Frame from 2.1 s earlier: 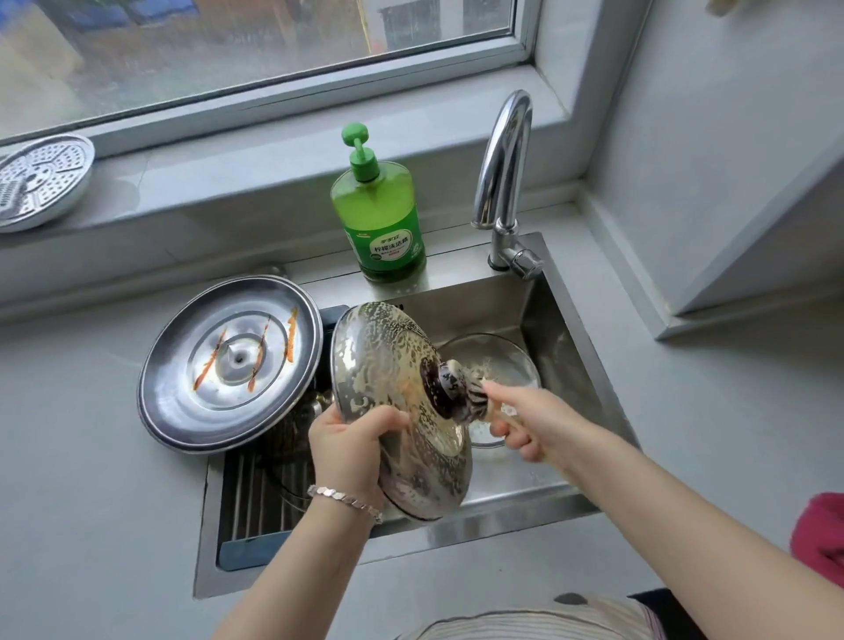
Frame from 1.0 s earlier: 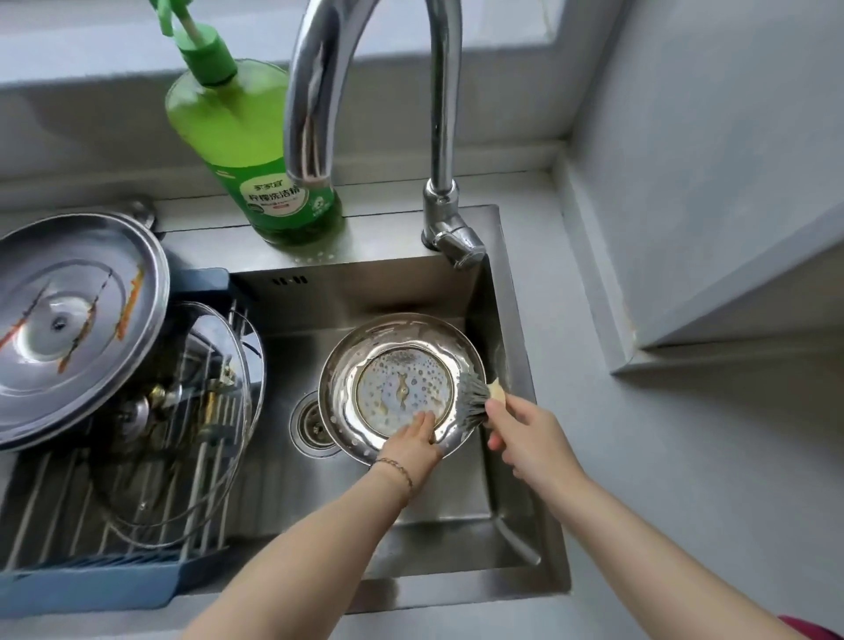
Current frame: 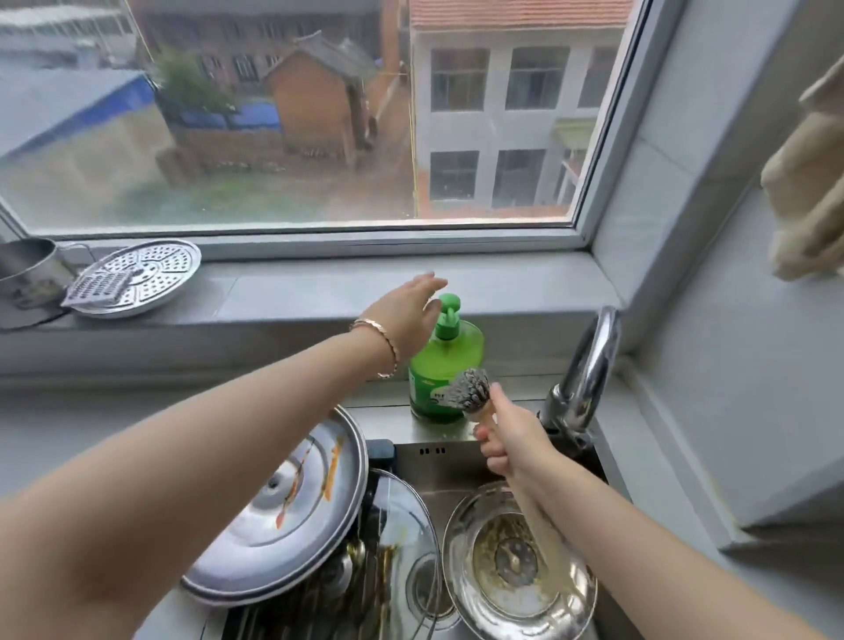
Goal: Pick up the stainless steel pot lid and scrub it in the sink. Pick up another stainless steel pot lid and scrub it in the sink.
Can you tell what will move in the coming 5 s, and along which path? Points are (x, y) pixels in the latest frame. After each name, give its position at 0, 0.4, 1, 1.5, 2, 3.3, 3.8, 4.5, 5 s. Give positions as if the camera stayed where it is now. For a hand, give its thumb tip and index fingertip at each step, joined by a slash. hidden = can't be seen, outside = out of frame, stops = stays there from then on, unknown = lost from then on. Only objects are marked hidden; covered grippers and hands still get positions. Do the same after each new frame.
large stainless steel pot lid with black knob: (270, 501) (270, 501) (270, 501) (266, 486) (249, 496) (493, 577) (394, 531) (377, 527) (377, 542)
dish brush with long wooden handle: (512, 468) (481, 443) (494, 461) (460, 529) (464, 559) outside (634, 492) (633, 500) (598, 518)
chrome faucet handle: (570, 438) (570, 438) (570, 438) (570, 438) (570, 438) (570, 438) (571, 433) (580, 443) (592, 451)
left hand: (435, 298)/(444, 274) (465, 297)/(467, 306) (443, 301)/(437, 277) (255, 575)/(263, 572) (241, 576)/(241, 554) outside/(452, 600) (356, 616)/(355, 580) (335, 608)/(330, 577) (334, 621)/(329, 589)
right hand: (491, 384)/(476, 412) (470, 351)/(447, 376) (471, 369)/(453, 397) (461, 497)/(461, 535) (464, 526)/(469, 567) (495, 614)/(481, 571) (551, 444)/(572, 411) (559, 450)/(575, 438) (572, 455)/(566, 491)

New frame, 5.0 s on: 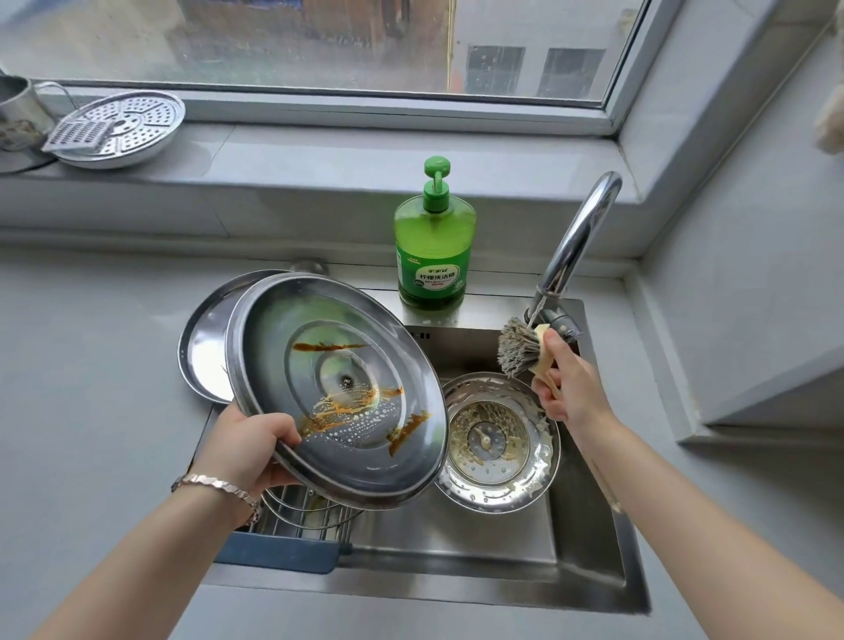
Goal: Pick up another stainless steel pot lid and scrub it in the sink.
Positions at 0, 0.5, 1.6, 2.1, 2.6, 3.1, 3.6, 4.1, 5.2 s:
large stainless steel pot lid with black knob: (339, 388) (350, 388) (379, 390) (414, 405) (429, 424) (433, 441) (449, 461) (441, 457) (455, 471)
dish brush with long wooden handle: (557, 389) (560, 387) (548, 336) (525, 459) (529, 443) (486, 427) (493, 447) (501, 461) (461, 409)
chrome faucet handle: (563, 327) hidden (547, 316) (564, 327) stops
left hand: (291, 442)/(287, 416) (301, 442)/(295, 416) (328, 439)/(334, 404) (362, 467)/(369, 422) (375, 484)/(383, 439) (370, 497)/(386, 449) (373, 505)/(385, 458) (363, 494)/(376, 446) (366, 505)/(374, 466)
right hand: (542, 330)/(530, 364) (552, 314)/(535, 345) (545, 300)/(550, 343) (436, 432)/(433, 405) (454, 404)/(459, 378) (458, 416)/(463, 382) (416, 439)/(414, 388) (424, 455)/(423, 410) (382, 394)/(388, 334)

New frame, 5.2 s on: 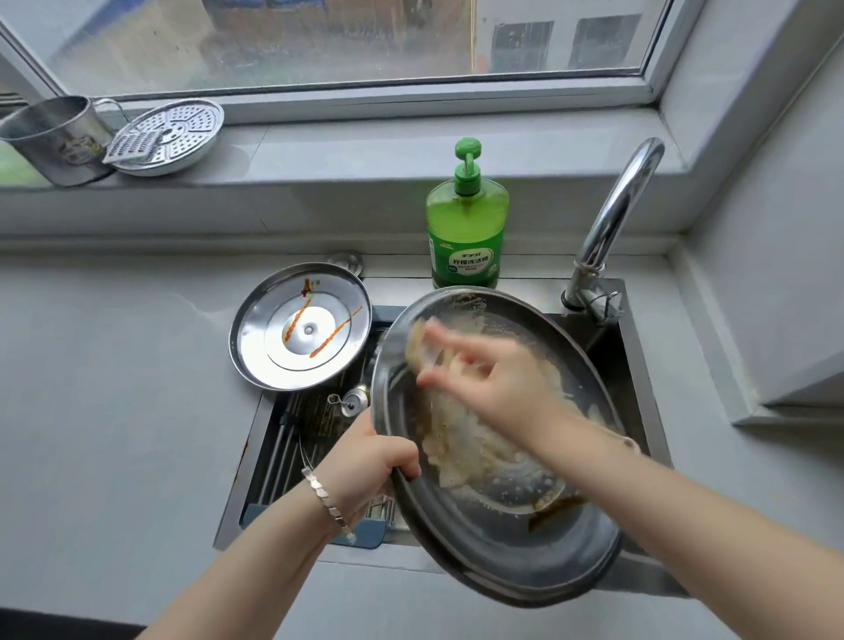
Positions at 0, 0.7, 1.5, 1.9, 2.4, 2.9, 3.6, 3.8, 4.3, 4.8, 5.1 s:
large stainless steel pot lid with black knob: (498, 443) (449, 380) (414, 327) (418, 330) (417, 348) (431, 387) (435, 365) (425, 349) (432, 346) (431, 366) (432, 364)
dish brush with long wooden handle: (501, 385) (545, 415) (579, 430) (567, 473) (592, 450) (610, 455) (561, 477) (528, 471) (573, 502) (628, 462) (638, 467)
left hand: (412, 478)/(417, 442) (397, 450)/(408, 408) (388, 423)/(372, 388) (382, 425)/(372, 387) (379, 438)/(374, 391) (384, 459)/(386, 410) (342, 324)/(378, 330) (450, 434)/(473, 437) (441, 467)/(450, 437) (420, 478)/(427, 441) (417, 472)/(426, 440)
right hand: (422, 372)/(426, 315) (462, 402)/(467, 353) (479, 410)/(481, 364) (467, 464)/(461, 411) (489, 434)/(486, 389) (510, 430)/(511, 392) (528, 415)/(545, 425) (502, 417)/(514, 423) (459, 466)/(439, 412) (522, 415)/(511, 377) (533, 418)/(520, 382)

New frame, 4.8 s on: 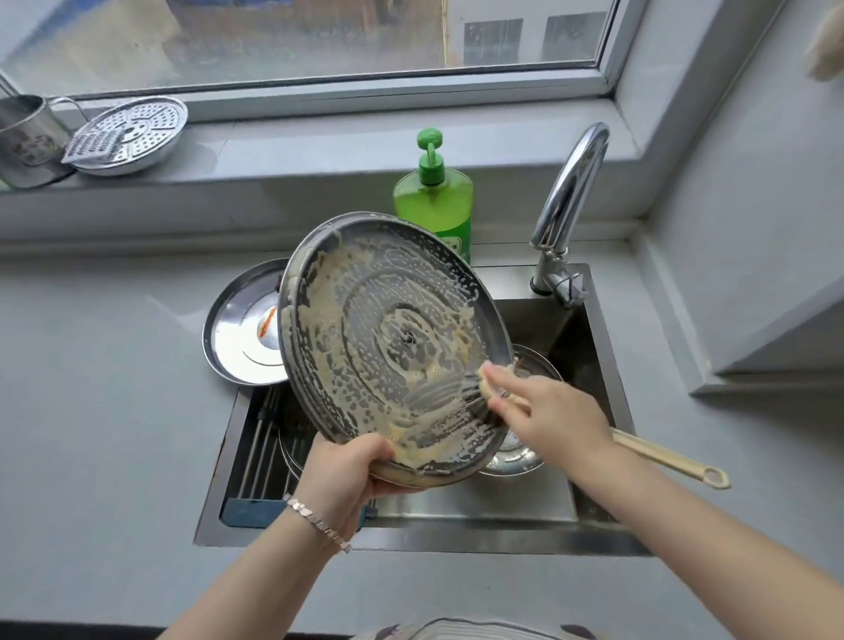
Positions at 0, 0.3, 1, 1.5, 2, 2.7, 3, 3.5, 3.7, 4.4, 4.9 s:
large stainless steel pot lid with black knob: (398, 347) (399, 345) (428, 373) (443, 389) (420, 405) (440, 412) (446, 398) (454, 404) (459, 417) (465, 401) (456, 425)
dish brush with long wooden handle: (587, 429) (596, 433) (618, 394) (586, 400) (547, 336) (549, 310) (564, 298) (586, 365) (547, 313) (582, 294) (560, 358)
left hand: (391, 454)/(396, 420) (388, 449)/(395, 418) (392, 471)/(408, 433) (394, 473)/(408, 441) (401, 360)/(382, 398) (365, 397)/(349, 428) (365, 400)/(367, 402) (429, 364)/(409, 390) (417, 366)/(393, 397) (387, 365)/(374, 401) (447, 367)/(435, 384)
right hand: (489, 391)/(478, 356) (500, 394)/(487, 361) (525, 349)/(513, 322) (495, 356)/(486, 326) (421, 304)/(423, 250) (524, 310)/(535, 300) (529, 308)/(550, 287) (486, 334)/(491, 308) (504, 307)/(521, 300) (550, 280)/(561, 289) (454, 353)/(457, 324)

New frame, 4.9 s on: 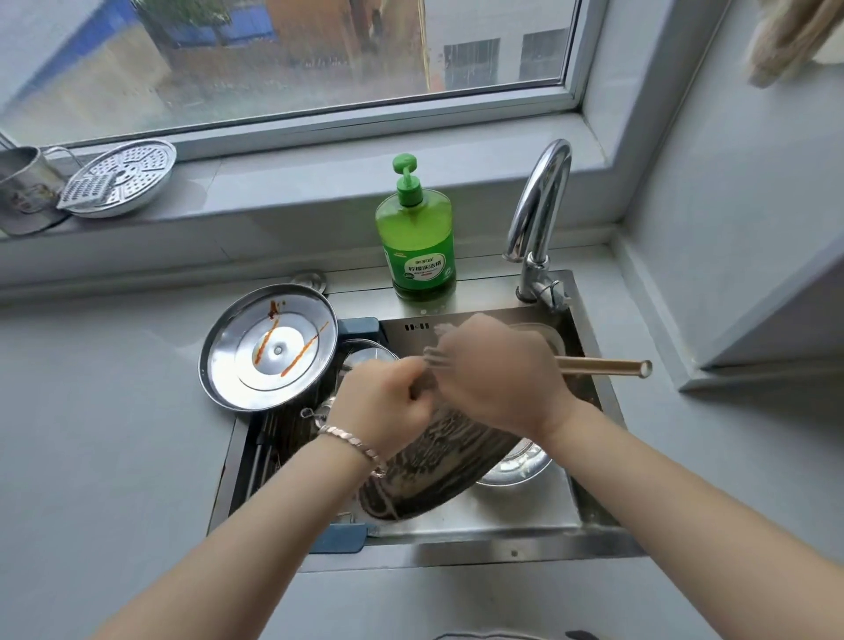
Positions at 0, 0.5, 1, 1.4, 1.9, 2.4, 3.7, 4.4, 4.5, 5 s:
large stainless steel pot lid with black knob: (442, 435) (455, 400) (440, 406) (495, 432) (530, 436) (494, 427) (446, 405) (432, 400) (429, 390) (422, 410)
dish brush with long wooden handle: (534, 364) (592, 343) (596, 330) (610, 364) (613, 385) (648, 463) (469, 334) (497, 409) (500, 457) (458, 388)
left hand: (429, 380)/(420, 398) (386, 385)/(371, 423) (396, 374)/(377, 404) (447, 370)/(447, 356) (465, 388)/(464, 412) (473, 387)/(477, 386) (411, 338)/(422, 379) (358, 317)/(372, 370) (348, 322)/(366, 372) (328, 339)/(351, 389)
right hand: (434, 366)/(435, 338) (570, 320)/(579, 339) (534, 356)/(558, 295) (522, 385)/(508, 341) (511, 411)/(485, 366) (548, 410)/(569, 366) (441, 325)/(444, 297) (420, 391)/(410, 341) (403, 444)/(388, 389) (432, 381)/(427, 353)

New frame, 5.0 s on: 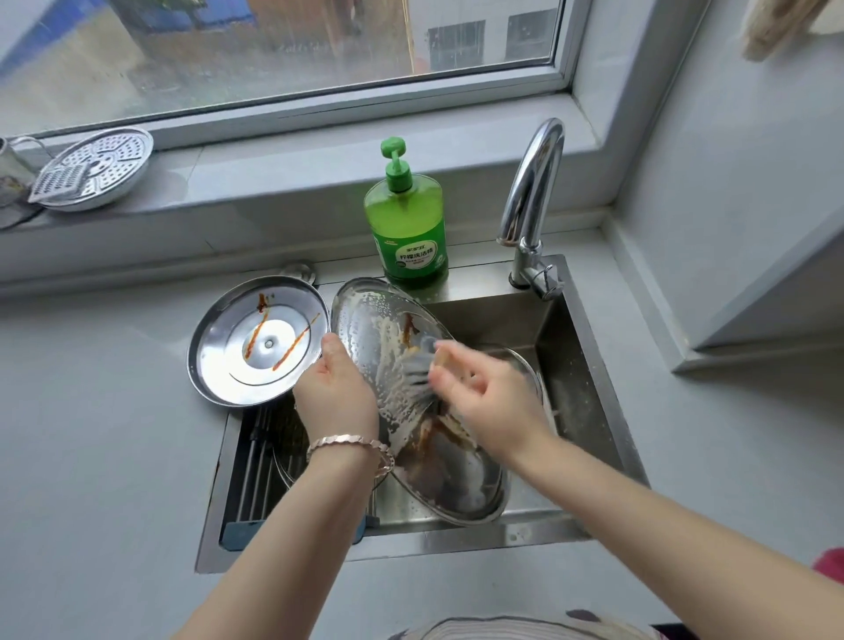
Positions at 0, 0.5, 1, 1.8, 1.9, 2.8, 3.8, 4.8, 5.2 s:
large stainless steel pot lid with black knob: (419, 400) (400, 376) (396, 366) (407, 395) (395, 388) (384, 374) (433, 443) (411, 382) (413, 387)
dish brush with long wooden handle: (455, 376) (543, 442) (540, 449) (485, 392) (505, 424) (543, 449) (480, 369) (545, 436) (561, 422)
left hand: (320, 330)/(346, 380) (301, 334)/(337, 379) (302, 325)/(338, 371) (298, 347)/(336, 399) (287, 349)/(324, 399) (271, 353)/(314, 388) (348, 324)/(369, 356) (356, 361)/(399, 356) (340, 363)/(388, 359)
right hand: (428, 370)/(422, 341) (427, 400)/(419, 362) (424, 457)/(392, 406) (463, 367)/(456, 377) (432, 392)/(426, 389) (445, 424)/(432, 395) (443, 407)/(451, 395) (442, 380)/(449, 352) (455, 366)/(463, 342)

